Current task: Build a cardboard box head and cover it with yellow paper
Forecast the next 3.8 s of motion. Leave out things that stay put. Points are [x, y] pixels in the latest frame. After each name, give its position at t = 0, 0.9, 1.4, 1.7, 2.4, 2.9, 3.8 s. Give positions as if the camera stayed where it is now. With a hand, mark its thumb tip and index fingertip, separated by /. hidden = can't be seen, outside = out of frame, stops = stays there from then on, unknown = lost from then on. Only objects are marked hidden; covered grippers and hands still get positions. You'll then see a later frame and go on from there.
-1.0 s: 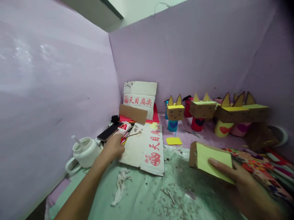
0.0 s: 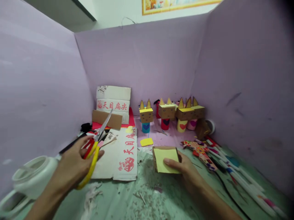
pale yellow paper square: [167, 161] [167, 166] [165, 167] [166, 165] [168, 162] [168, 163] [166, 164]
red and yellow handled scissors: [96, 140] [135, 164] [134, 163] [134, 162] [132, 161] [132, 162] [130, 164]
left hand: [100, 150]/[93, 140] [124, 168]/[135, 152] [124, 167]/[135, 150] [124, 166]/[134, 149] [121, 165]/[131, 151] [121, 167]/[132, 153] [119, 170]/[131, 158]
right hand: [165, 159]/[161, 149] [164, 167]/[161, 154] [163, 167]/[159, 155] [164, 166]/[160, 155] stops

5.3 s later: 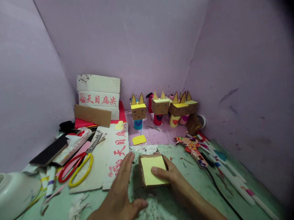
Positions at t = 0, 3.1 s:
small brown cardboard box: [151, 170] [137, 167]
pale yellow paper square: [154, 170] [155, 157]
colorful patterned hot glue gun: [191, 147] [192, 133]
left hand: [143, 197]/[131, 157] [136, 175]/[127, 155]
right hand: [153, 170]/[151, 156] [188, 145]/[187, 148]

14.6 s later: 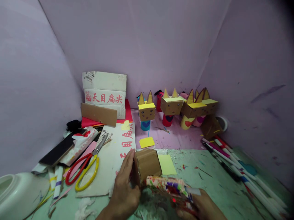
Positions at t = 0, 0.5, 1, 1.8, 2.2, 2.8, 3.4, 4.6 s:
colorful patterned hot glue gun: hidden hidden [182, 172] [186, 170] [185, 170] [184, 176] [184, 170] [201, 157]
left hand: [137, 178]/[132, 152] [136, 180]/[135, 153] [143, 182]/[136, 152] [145, 180]/[133, 153] [146, 180]/[133, 152] [146, 176]/[131, 150] [148, 184]/[136, 154] [148, 187]/[136, 154]

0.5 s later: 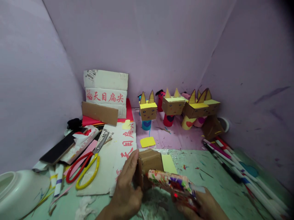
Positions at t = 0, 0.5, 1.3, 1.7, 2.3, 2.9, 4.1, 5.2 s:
small brown cardboard box: [150, 166] [150, 170] [148, 168] [147, 168] [144, 163] [149, 170] [150, 170] [171, 199]
colorful patterned hot glue gun: hidden [183, 173] [187, 170] [186, 171] [185, 176] [186, 170] [203, 157] [189, 150]
left hand: [137, 179]/[137, 152] [144, 182]/[137, 152] [146, 180]/[134, 152] [147, 179]/[134, 151] [147, 176]/[132, 149] [149, 184]/[137, 153] [149, 187]/[137, 153] [152, 161]/[148, 157]

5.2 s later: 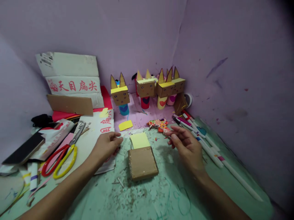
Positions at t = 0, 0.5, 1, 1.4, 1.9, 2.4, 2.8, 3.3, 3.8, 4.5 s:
pale yellow paper square: [140, 141] [140, 141] [141, 141] [134, 126] [144, 145] [143, 164] [142, 167] [142, 168] [138, 170] [139, 163]
left hand: [125, 140]/[124, 138] [130, 136]/[129, 137] [132, 135]/[129, 136] [125, 124]/[123, 125] [134, 137]/[130, 141] [135, 160]/[127, 168] [135, 162]/[130, 168] [134, 159]/[127, 167] [131, 194]/[128, 146] [140, 184]/[137, 161]
right hand: [171, 134]/[171, 129] [167, 134]/[167, 129] [163, 126]/[164, 121] [159, 127]/[159, 122] [152, 145]/[155, 129] [152, 158]/[157, 162] [150, 163]/[158, 169] [150, 160]/[161, 167] [151, 195]/[150, 159] [133, 194]/[130, 160]

